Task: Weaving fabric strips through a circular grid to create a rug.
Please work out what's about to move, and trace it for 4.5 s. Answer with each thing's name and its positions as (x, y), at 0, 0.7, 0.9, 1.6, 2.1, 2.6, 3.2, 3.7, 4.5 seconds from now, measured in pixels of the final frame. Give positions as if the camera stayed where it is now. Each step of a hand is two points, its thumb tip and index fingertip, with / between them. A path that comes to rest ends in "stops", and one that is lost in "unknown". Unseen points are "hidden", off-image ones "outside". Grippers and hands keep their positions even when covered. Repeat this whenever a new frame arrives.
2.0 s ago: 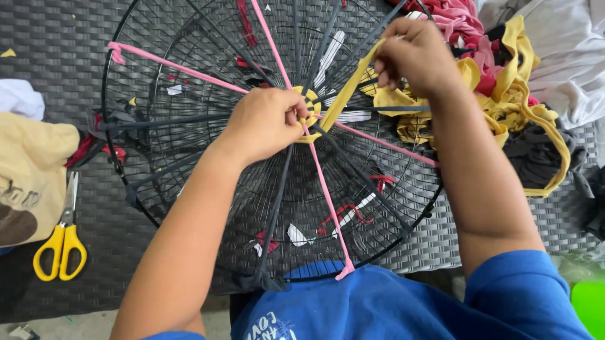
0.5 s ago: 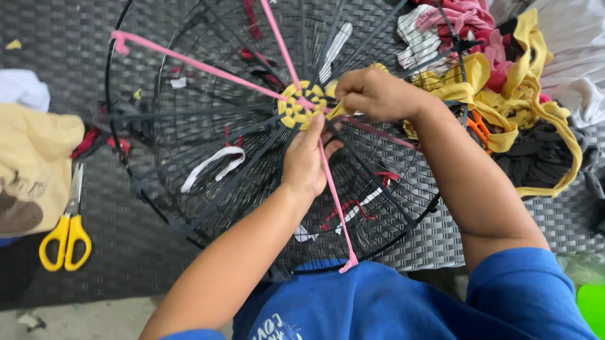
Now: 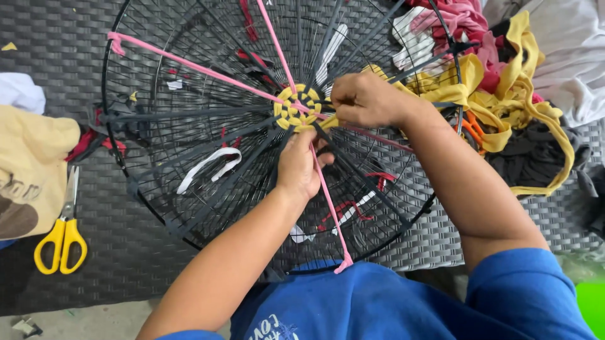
yellow fabric strip: (330, 121) (326, 124) (324, 125) (320, 118) (321, 115) (337, 93) (333, 50) (340, 28) (372, 75)
left hand: (316, 127)/(315, 128) (313, 125)/(318, 145) (316, 127)/(316, 143) (306, 118)/(317, 137) (326, 130)/(326, 140) (327, 130)/(332, 133) (333, 70)/(323, 35) (329, 44)/(331, 25) (332, 105)/(345, 101)
right hand: (337, 112)/(346, 117) (326, 115)/(346, 116) (326, 116)/(335, 113) (323, 130)/(329, 120) (322, 115)/(332, 107) (356, 79)/(341, 75) (340, 40)/(330, 23) outside/(345, 3) (388, 50)/(385, 41)

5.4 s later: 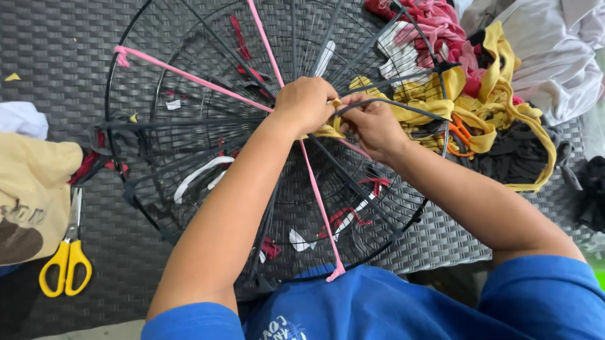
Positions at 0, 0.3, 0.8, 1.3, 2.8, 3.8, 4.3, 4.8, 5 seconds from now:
yellow fabric strip: (337, 113) (332, 90) (299, 84) (315, 51) (296, 73) (289, 74) (282, 69) (274, 67) (272, 70)
left hand: (329, 108)/(332, 108) (320, 67)/(327, 69) (286, 38)/(292, 36) (325, 74)/(330, 19) (275, 51)/(280, 30) (267, 67)/(283, 64) (270, 70)/(264, 49) (273, 68)/(275, 71) (264, 60)/(271, 70)
right hand: (339, 107)/(341, 103) (346, 110)/(337, 100) (330, 125)/(336, 116) (326, 105)/(321, 102) (298, 65)/(293, 61) (293, 55)/(287, 60) (289, 57)/(284, 55) (283, 75)/(279, 54) (285, 74)/(275, 56)

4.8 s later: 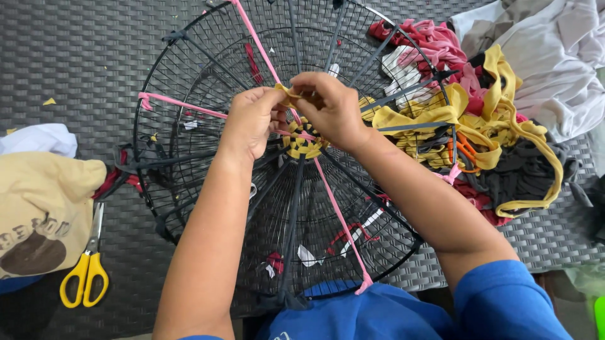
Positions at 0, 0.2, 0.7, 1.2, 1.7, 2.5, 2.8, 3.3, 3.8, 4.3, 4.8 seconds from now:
yellow fabric strip: (287, 93) (285, 95) (296, 97) (304, 98) (301, 96) (290, 95) (293, 93) (326, 90) (347, 86) (340, 127) (330, 97)
left hand: (286, 93)/(287, 96) (278, 87)/(284, 95) (288, 90)/(292, 90) (292, 94)/(296, 92) (293, 99)/(302, 90) (257, 68)/(270, 71) (260, 58)/(269, 56) (332, 67)/(337, 63) (321, 98)/(327, 80) (324, 102)/(334, 102) (320, 90)/(320, 88)
right hand: (295, 100)/(292, 81) (297, 99)/(289, 84) (299, 94)/(297, 95) (304, 86)/(303, 88) (306, 88)/(305, 89) (320, 120)/(319, 119) (327, 128)/(318, 125) (337, 84)/(329, 73) (353, 86)/(353, 89) (333, 96)/(333, 95) (331, 98)/(335, 95)

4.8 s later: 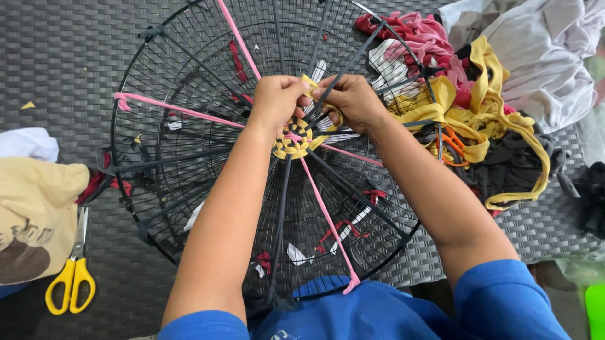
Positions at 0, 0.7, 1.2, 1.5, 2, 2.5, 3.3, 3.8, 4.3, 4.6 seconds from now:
yellow fabric strip: (316, 93) (287, 84) (301, 73) (289, 76) (267, 105) (256, 95) (322, 92) (313, 103) (298, 111) (299, 115)
left hand: (305, 86)/(306, 83) (266, 58)/(275, 60) (291, 51)/(301, 53) (270, 38)/(278, 45) (252, 66)/(253, 65) (213, 68)/(218, 69) (316, 93)/(318, 88) (307, 104)/(313, 104) (294, 113)/(296, 116) (297, 117)/(297, 119)
right hand: (317, 94)/(321, 90) (317, 116)/(318, 122) (312, 126)/(313, 129) (313, 117)/(310, 122) (310, 130)/(307, 135) (310, 125)/(308, 124) (380, 144)/(376, 123) (450, 146)/(446, 139) (459, 151)/(455, 143) (421, 153)/(428, 140)

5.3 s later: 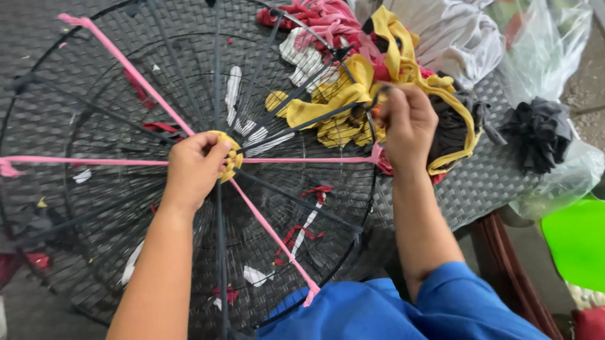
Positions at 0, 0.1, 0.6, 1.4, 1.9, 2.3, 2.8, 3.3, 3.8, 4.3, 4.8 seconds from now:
yellow fabric strip: (225, 140) (224, 139) (173, 133) (151, 125) (181, 132) (181, 134) (148, 116) (173, 125) (183, 118) (185, 124) (162, 129)
gray fabric strip: (380, 98) (359, 100) (313, 152) (242, 160) (238, 165) (244, 165) (240, 172) (241, 171) (200, 98) (204, 104) (207, 109)
left hand: (230, 142)/(230, 142) (223, 141)/(227, 140) (135, 132)/(141, 136) (105, 120)/(108, 123) (167, 136)/(166, 139) (174, 137)/(178, 140) (140, 112)/(155, 114) (142, 122)/(146, 119) (185, 119)/(194, 122) (178, 127)/(184, 126) (151, 128)/(154, 123)
right hand: (396, 91)/(388, 91) (339, 89)/(333, 79) (175, 185)/(156, 168) (236, 154)/(230, 171) (238, 80)/(240, 71) (197, 95)/(173, 101) (183, 121)/(176, 118) (275, 147)/(259, 136) (209, 60)/(205, 54) (227, 115)/(211, 102) (259, 150)/(253, 149)

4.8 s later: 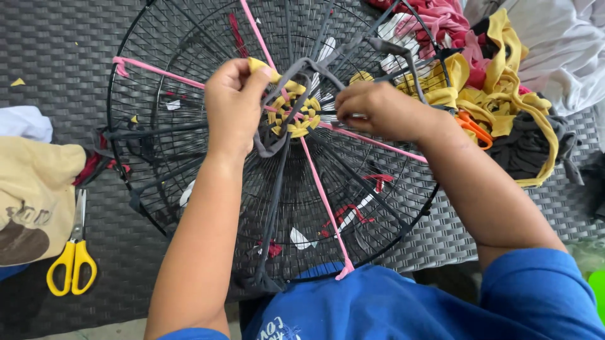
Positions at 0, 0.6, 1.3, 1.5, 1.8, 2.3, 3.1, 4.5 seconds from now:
yellow fabric strip: (272, 76) (274, 57) (277, 72) (277, 75) (274, 74) (276, 75) (285, 74) (297, 80)
gray fabric strip: (317, 68) (308, 101) (305, 103) (304, 108) (302, 109) (305, 109) (310, 111) (313, 123)
left hand: (264, 72)/(266, 68) (283, 68)/(273, 57) (290, 75)/(279, 70) (292, 78)/(279, 70) (287, 81)/(276, 70) (289, 83)/(277, 72) (284, 75)/(287, 71) (295, 88)/(299, 75)
right hand: (347, 121)/(342, 119) (296, 67)/(294, 59) (293, 84)/(293, 65) (289, 93)/(293, 72) (290, 86)/(291, 81) (295, 85)/(295, 85) (299, 79)/(297, 73) (305, 81)/(302, 76)

